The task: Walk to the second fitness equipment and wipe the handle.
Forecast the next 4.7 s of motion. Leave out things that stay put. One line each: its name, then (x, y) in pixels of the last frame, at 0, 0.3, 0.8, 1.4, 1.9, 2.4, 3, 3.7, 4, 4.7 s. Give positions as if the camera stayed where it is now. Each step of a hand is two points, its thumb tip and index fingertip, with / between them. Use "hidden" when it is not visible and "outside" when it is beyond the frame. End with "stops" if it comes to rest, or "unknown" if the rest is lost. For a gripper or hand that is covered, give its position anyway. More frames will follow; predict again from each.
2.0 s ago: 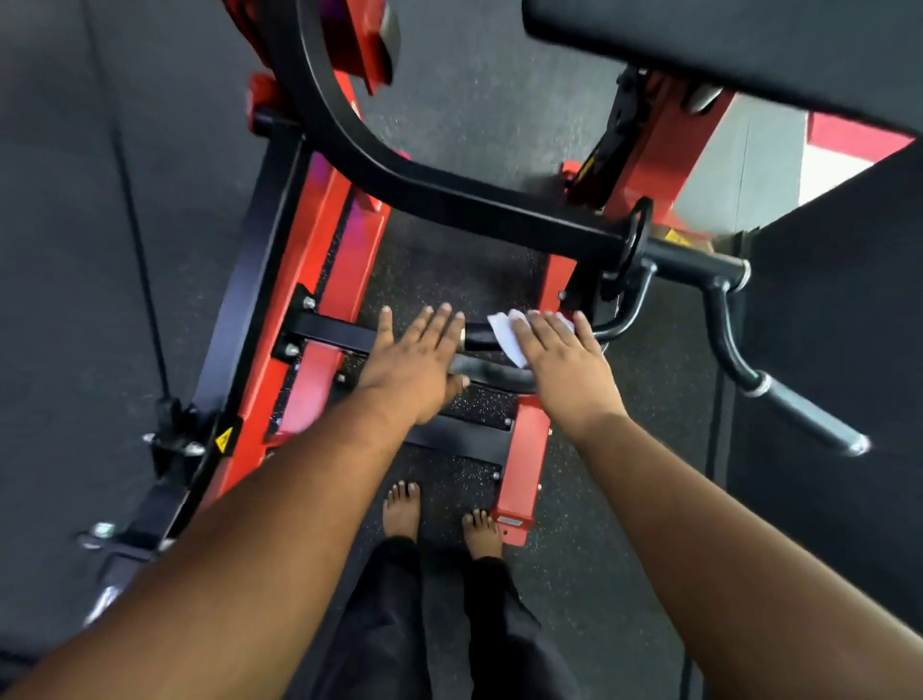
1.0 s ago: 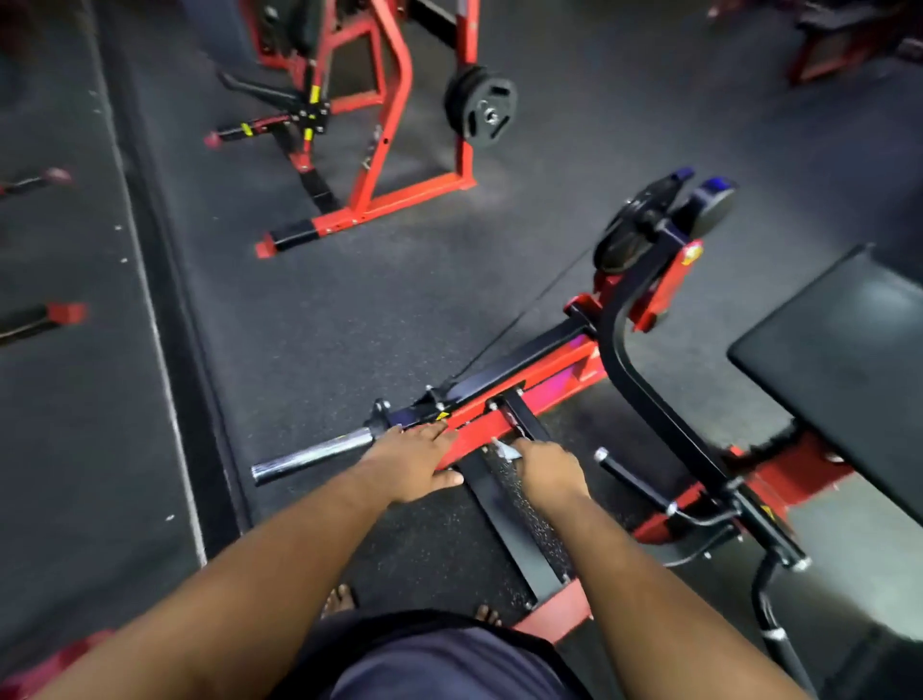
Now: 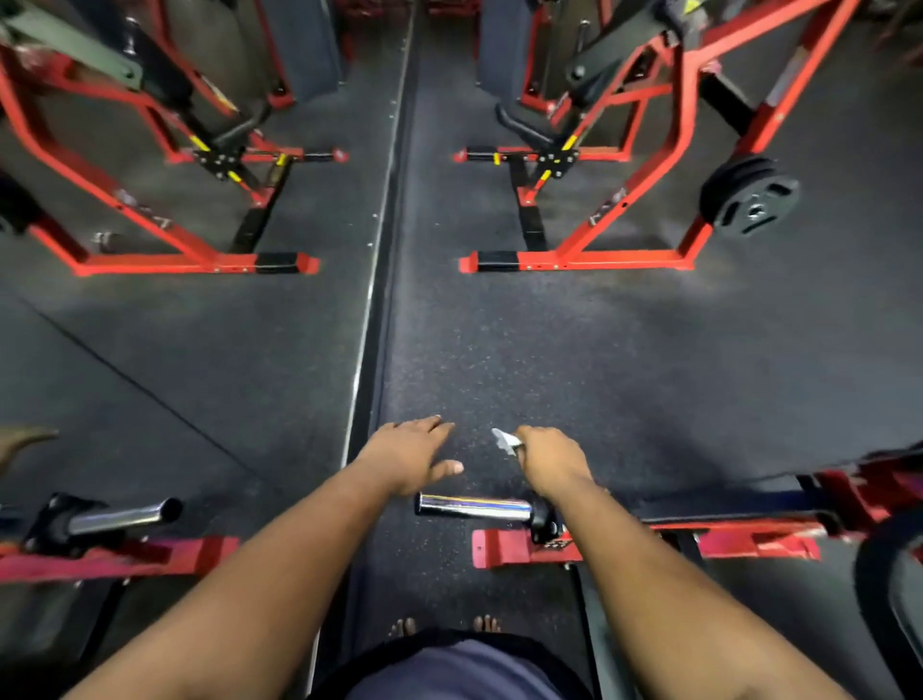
white cleaning wipe: (506, 440) (457, 425) (395, 384) (397, 294) (470, 208) (486, 150) (518, 79) (530, 52) (545, 20) (587, 51)
left hand: (460, 463)/(451, 416) (417, 455)/(406, 411) (354, 399)/(340, 367) (372, 296)/(361, 274) (437, 204)/(428, 192) (453, 148)/(450, 141) (490, 77)/(494, 70) (504, 47)/(511, 44) (513, 30)/(523, 27) (580, 49)/(593, 47)
right hand: (521, 444)/(523, 444) (473, 425)/(475, 427) (409, 382)/(415, 386) (411, 294)/(412, 299) (478, 206)/(481, 214) (492, 146)/(496, 154) (523, 79)/(524, 85) (531, 49)/(532, 56) (543, 14)/(545, 31) (572, 52)/(587, 52)

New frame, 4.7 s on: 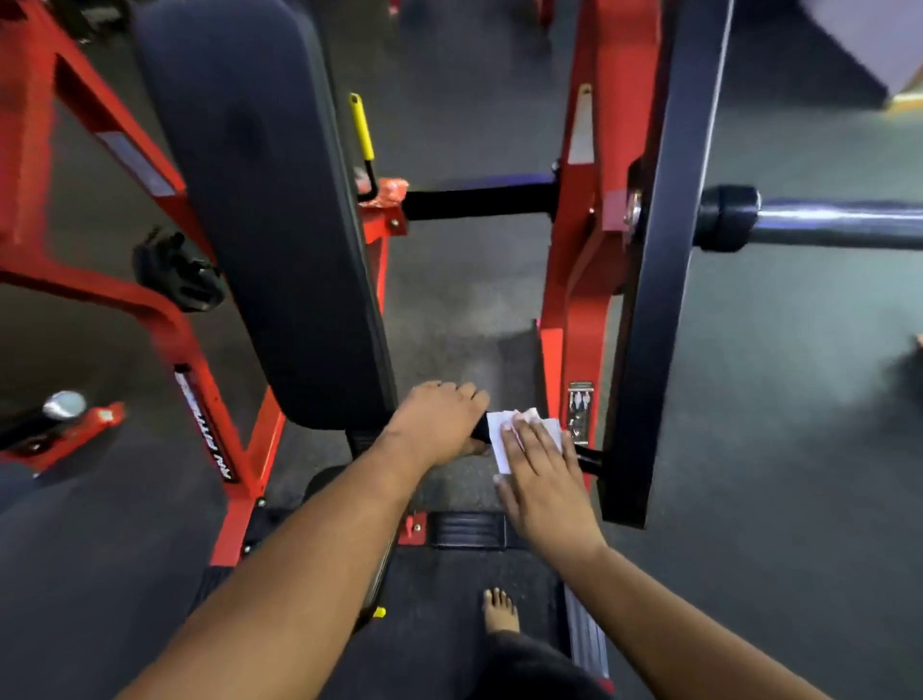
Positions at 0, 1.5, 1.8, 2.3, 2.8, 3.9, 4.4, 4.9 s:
white cleaning wipe: (519, 433) hidden hidden hidden hidden hidden (508, 466) (503, 434)
left hand: (485, 446)/(472, 407) (467, 431)/(460, 407) (463, 430)/(459, 408) (462, 435)/(449, 399) (440, 422)/(428, 397) (435, 418)/(437, 391) (441, 417)/(454, 378) (462, 440)/(444, 398)
right hand: (506, 476)/(509, 431) (518, 431)/(527, 428) (511, 405)/(516, 430) (481, 418)/(508, 429) (464, 430)/(490, 412) (518, 441)/(524, 405) (545, 461)/(508, 443) (565, 437)/(519, 413)

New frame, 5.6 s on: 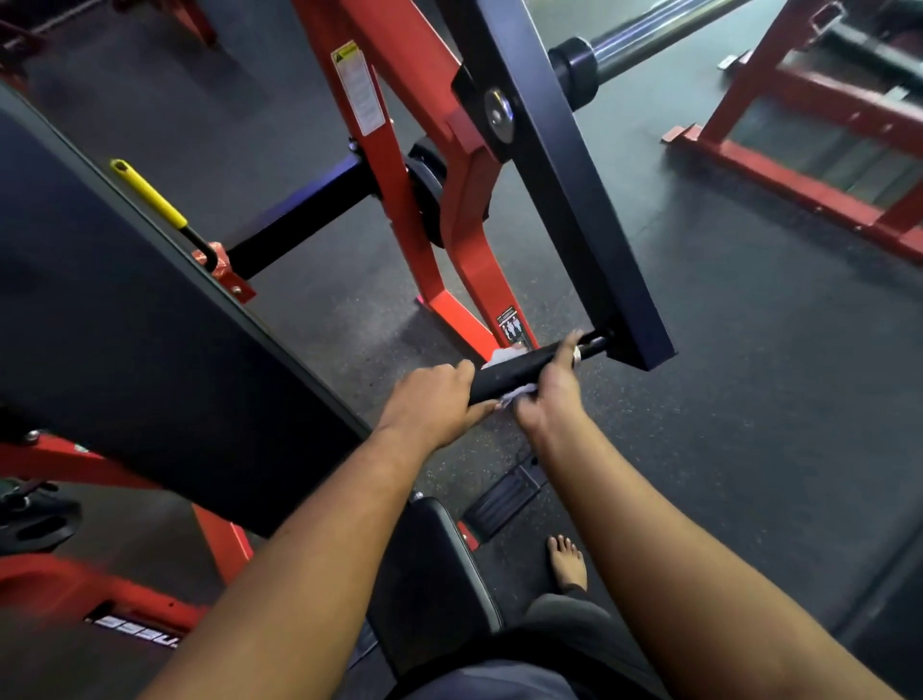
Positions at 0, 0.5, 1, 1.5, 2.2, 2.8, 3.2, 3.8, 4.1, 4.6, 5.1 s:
white cleaning wipe: (512, 375) (536, 410) hidden hidden (574, 413) (509, 391) (517, 390) (490, 408) (541, 337) (527, 341) (468, 374)
left hand: (499, 401)/(457, 382) (482, 403)/(458, 368) (436, 414)/(429, 365) (441, 407)/(428, 368) (441, 410)/(426, 370) (446, 411)/(429, 376) (444, 448)/(427, 387) (459, 414)/(443, 366) (480, 406)/(444, 384) (453, 412)/(435, 361) (442, 415)/(427, 370)
right hand: (571, 321)/(517, 353) (542, 400)/(533, 387) (483, 400)/(460, 365) (491, 412)/(451, 375) (581, 408)/(574, 394) (535, 324)/(502, 353) (544, 330)/(516, 357) (491, 386)/(473, 397) (553, 349)/(538, 331) (526, 375)/(505, 350) (501, 414)/(476, 363)

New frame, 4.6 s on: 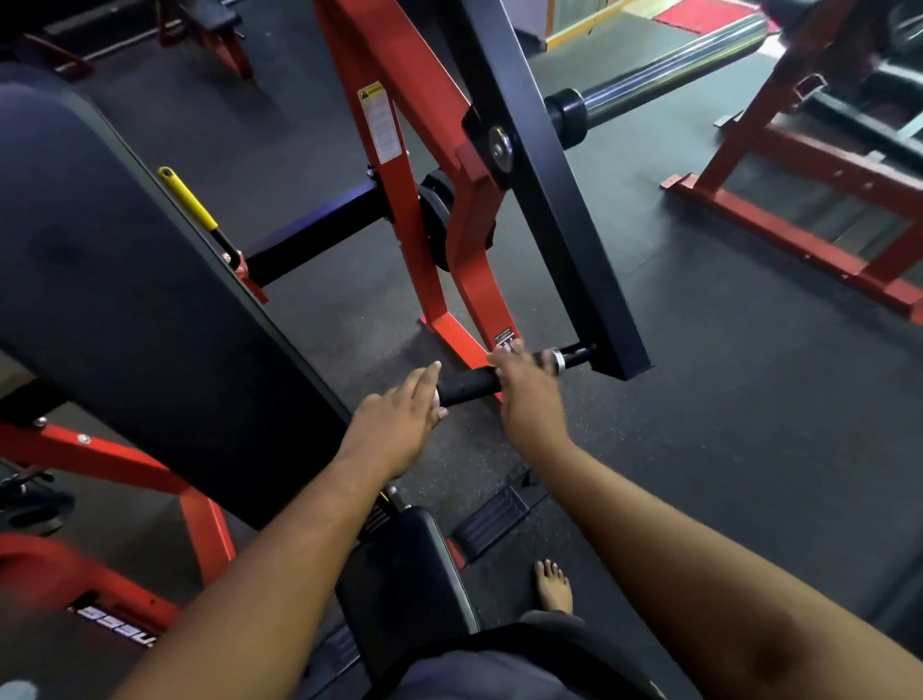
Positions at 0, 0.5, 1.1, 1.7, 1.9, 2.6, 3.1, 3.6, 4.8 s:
white cleaning wipe: (515, 346) (460, 373) (432, 380) (507, 388) (526, 390) (476, 347) (542, 350) (520, 347) (287, 573)
left hand: (443, 405)/(431, 359) (434, 408)/(422, 367) (434, 404)/(425, 363) (439, 403)/(426, 355) (448, 410)/(438, 358) (438, 405)/(430, 355) (465, 412)/(454, 356) (460, 407)/(452, 358) (245, 653)/(204, 591)
right hand: (513, 377)/(495, 354) (489, 412)/(468, 363) (458, 420)/(432, 379) (519, 410)/(511, 387) (532, 363)/(512, 375) (482, 362)/(472, 337) (555, 379)/(540, 346) (538, 371)/(523, 343) (297, 580)/(272, 568)

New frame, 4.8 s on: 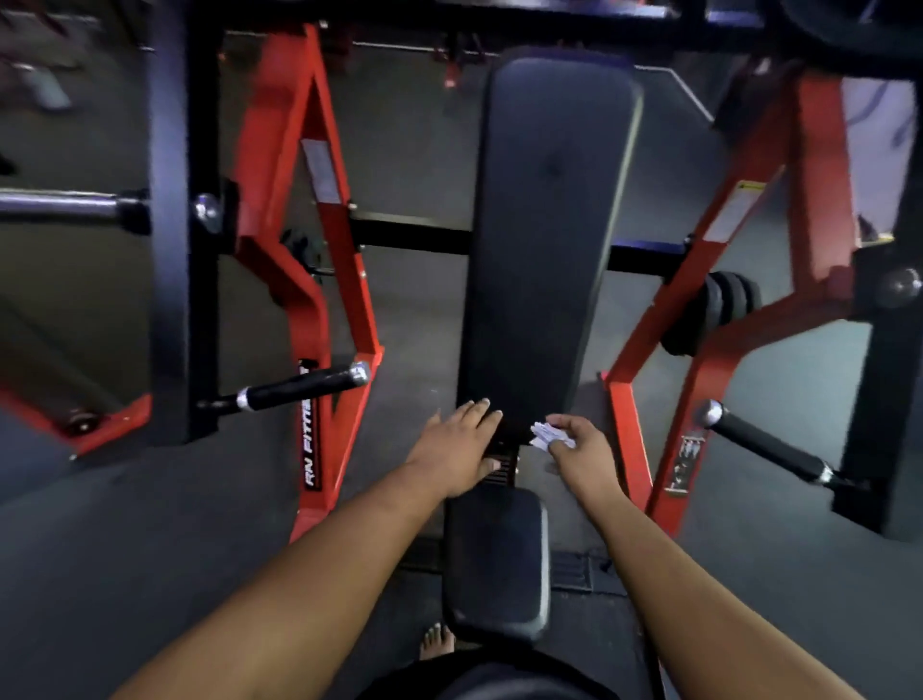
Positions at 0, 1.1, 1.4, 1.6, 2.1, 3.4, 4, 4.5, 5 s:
white cleaning wipe: (549, 436) (282, 419) (292, 359) (305, 386) (283, 387) (339, 377) (285, 376) (265, 381) (283, 377)
left hand: (497, 458)/(496, 404) (218, 442)/(211, 386) (248, 407)/(249, 358) (269, 414)/(270, 376) (274, 409)/(277, 393) (277, 408)/(276, 400) (206, 381)/(220, 338) (204, 381)/(194, 328) (203, 383)/(197, 329)
right hand: (552, 446)/(544, 426) (288, 426)/(289, 423) (311, 371)/(295, 360) (309, 398)/(309, 375) (254, 425)/(308, 379) (349, 401)/(345, 359) (276, 402)/(267, 377) (209, 443)/(248, 390) (284, 415)/(261, 376)

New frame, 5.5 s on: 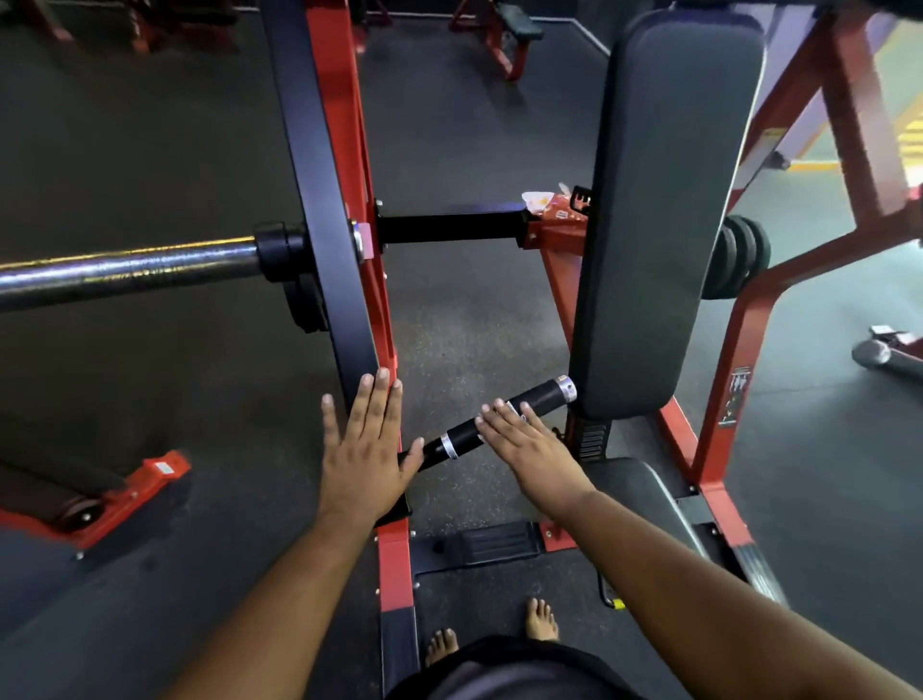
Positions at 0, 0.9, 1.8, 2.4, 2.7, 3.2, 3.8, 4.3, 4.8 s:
white cleaning wipe: (509, 410) (508, 431) (494, 439) (503, 410) (492, 420) (473, 437) (451, 457) (455, 436) hidden
left hand: (415, 439)/(389, 382) (402, 409)/(381, 350) (404, 410)/(384, 349) (406, 410)/(383, 350) (402, 404)/(384, 349) stops
right hand: (527, 452)/(483, 415) (552, 385)/(505, 404) (528, 381)/(495, 398) (515, 415)/(506, 394) (411, 486)/(411, 446) (429, 475)/(423, 444) (459, 467)/(455, 434) (462, 441)/(459, 424) (484, 406)/(508, 412)

